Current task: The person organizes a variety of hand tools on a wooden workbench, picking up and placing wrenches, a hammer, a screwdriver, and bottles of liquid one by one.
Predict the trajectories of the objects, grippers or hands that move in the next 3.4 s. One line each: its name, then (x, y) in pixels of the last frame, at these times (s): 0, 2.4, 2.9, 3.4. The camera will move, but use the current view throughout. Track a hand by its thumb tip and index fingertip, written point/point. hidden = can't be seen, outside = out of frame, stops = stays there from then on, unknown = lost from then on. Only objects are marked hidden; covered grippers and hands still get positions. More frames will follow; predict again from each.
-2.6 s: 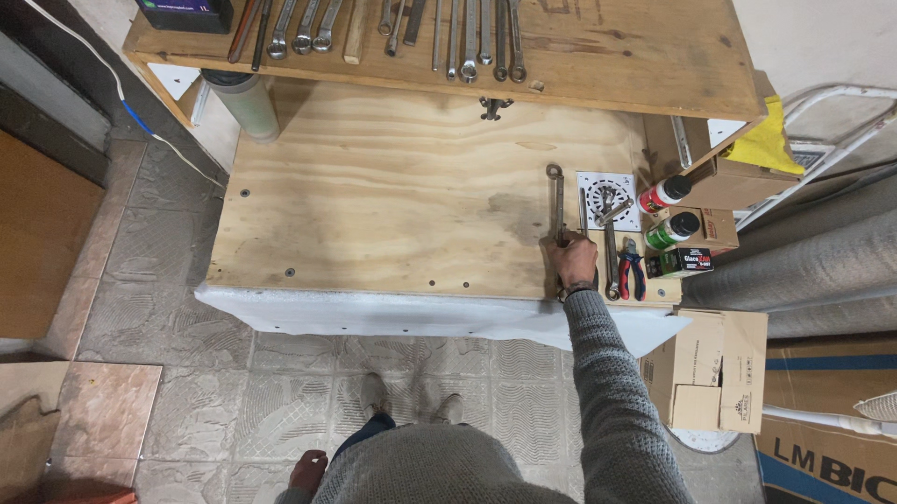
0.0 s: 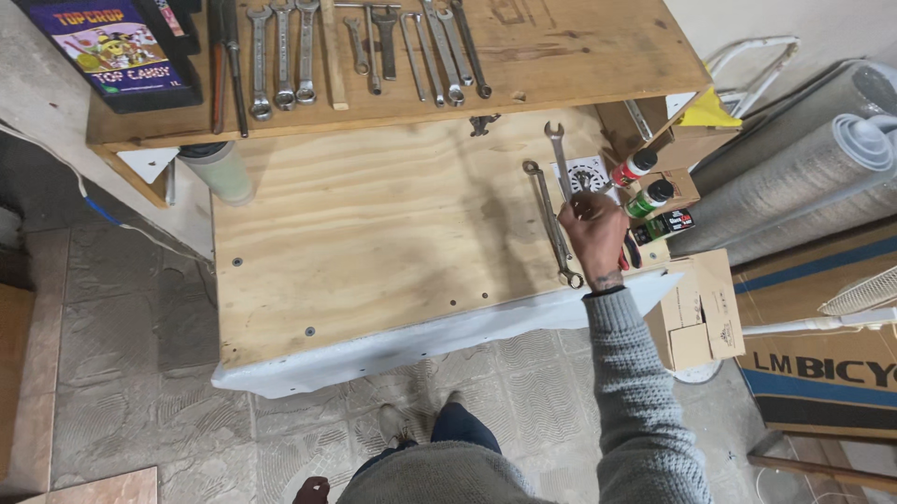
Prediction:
medium combination wrench: (563, 175) hidden hidden (531, 230)
dark ring wrench: (471, 48) (467, 29) (473, 29) (545, 91)
right hand: (569, 205)/(569, 196) (464, 51)/(479, 49) (472, 60)/(483, 57) (549, 124)/(553, 121)

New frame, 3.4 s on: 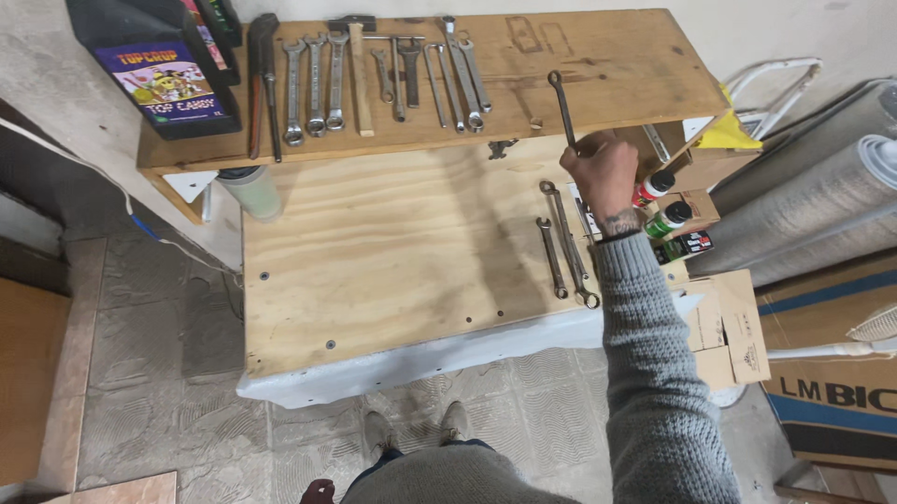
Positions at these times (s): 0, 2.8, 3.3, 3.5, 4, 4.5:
dark ring wrench: (566, 120) (537, 250) stops
short silver open-end wrench: (475, 73) (480, 61) (494, 65) (508, 68) (534, 234) (522, 254)
right hand: (570, 152)/(574, 149) (485, 79)/(500, 73) (497, 78)/(516, 76) (508, 97)/(515, 94) (529, 252)/(534, 244) (514, 251)/(527, 271)

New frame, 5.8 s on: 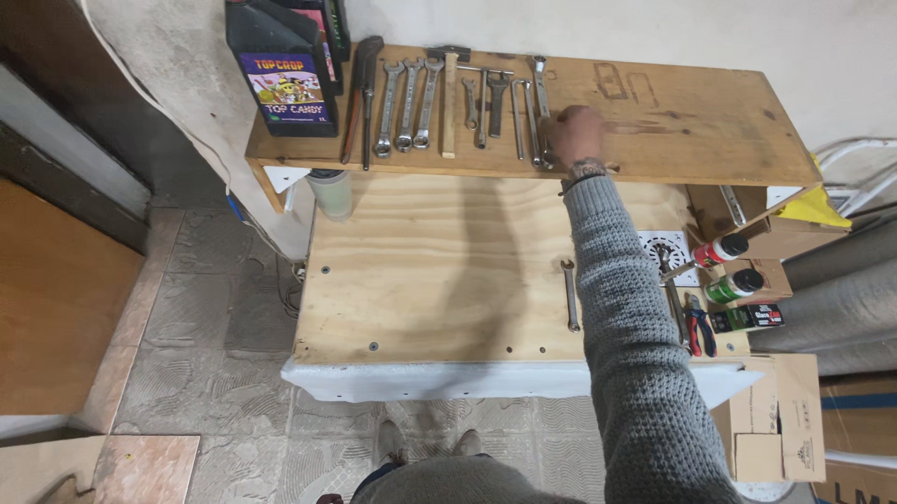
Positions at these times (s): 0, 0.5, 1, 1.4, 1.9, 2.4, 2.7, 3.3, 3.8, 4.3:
large silver ring wrench: (542, 112) (552, 109) (604, 144) (609, 268) (563, 292) stops
silver L-shaped socket wrench: (531, 122) (531, 122) (531, 122) (531, 122) (531, 122) (531, 122) (531, 122) (531, 122) (544, 115) (589, 202)
right hand: (543, 130)/(550, 127) (546, 129)/(555, 126) (605, 179)/(602, 177) (606, 298)/(604, 297) (549, 307)/(559, 313) (550, 292)/(558, 301) (553, 291)/(561, 305) (537, 134)/(550, 129) (541, 133)/(546, 129) (588, 232)/(588, 227)

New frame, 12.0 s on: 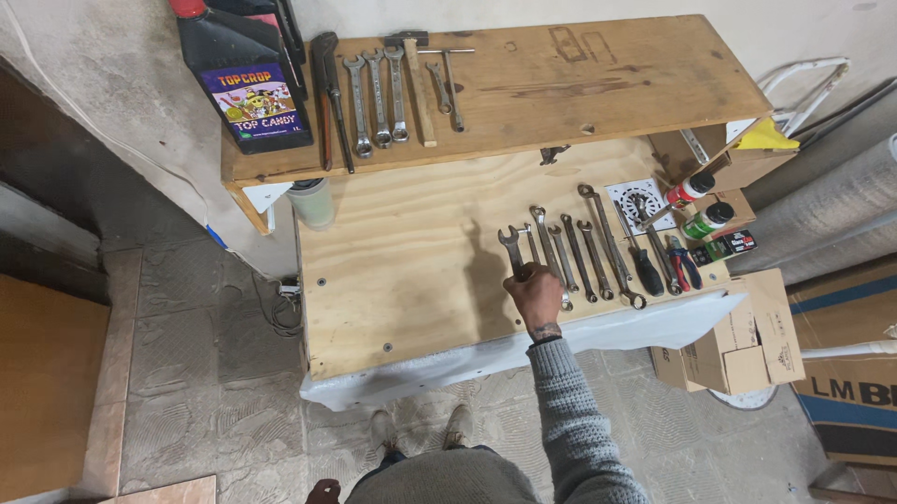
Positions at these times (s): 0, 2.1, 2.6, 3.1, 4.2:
T-handle socket wrench: (451, 90) (458, 86) (474, 96) (511, 179) (492, 267)
right hand: (512, 281)/(514, 276) (470, 114)/(474, 115) (477, 124)/(480, 123) (519, 222)/(517, 224) (500, 294)/(504, 289)

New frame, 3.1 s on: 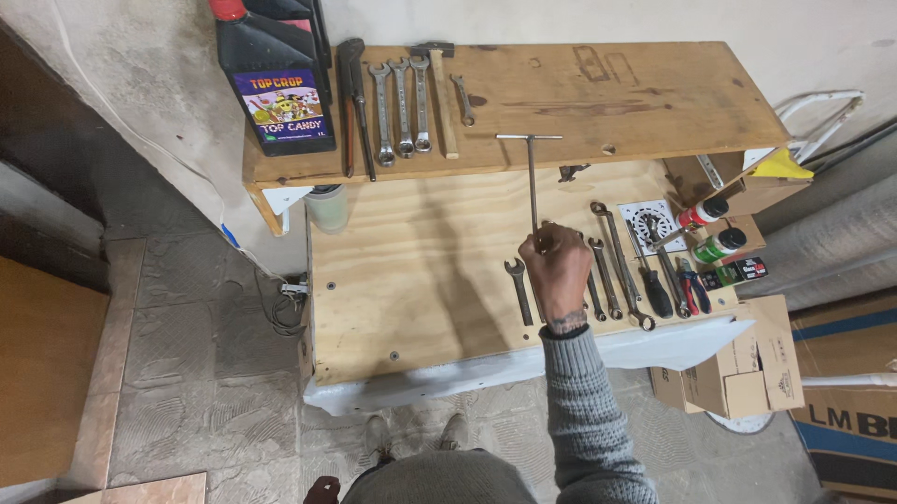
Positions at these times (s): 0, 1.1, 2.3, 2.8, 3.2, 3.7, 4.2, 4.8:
T-handle socket wrench: (534, 196) (504, 280) stops
tiny open-end wrench: (462, 99) (462, 99) (462, 99) (476, 90) (515, 173) (499, 285) (498, 289) (482, 286)
right hand: (537, 238)/(535, 241) (509, 307)/(513, 302) (481, 115)/(487, 124) (471, 102)/(481, 100) (515, 185)/(517, 183) (498, 287)/(498, 297) (508, 299)/(507, 290) (459, 130)/(477, 129)

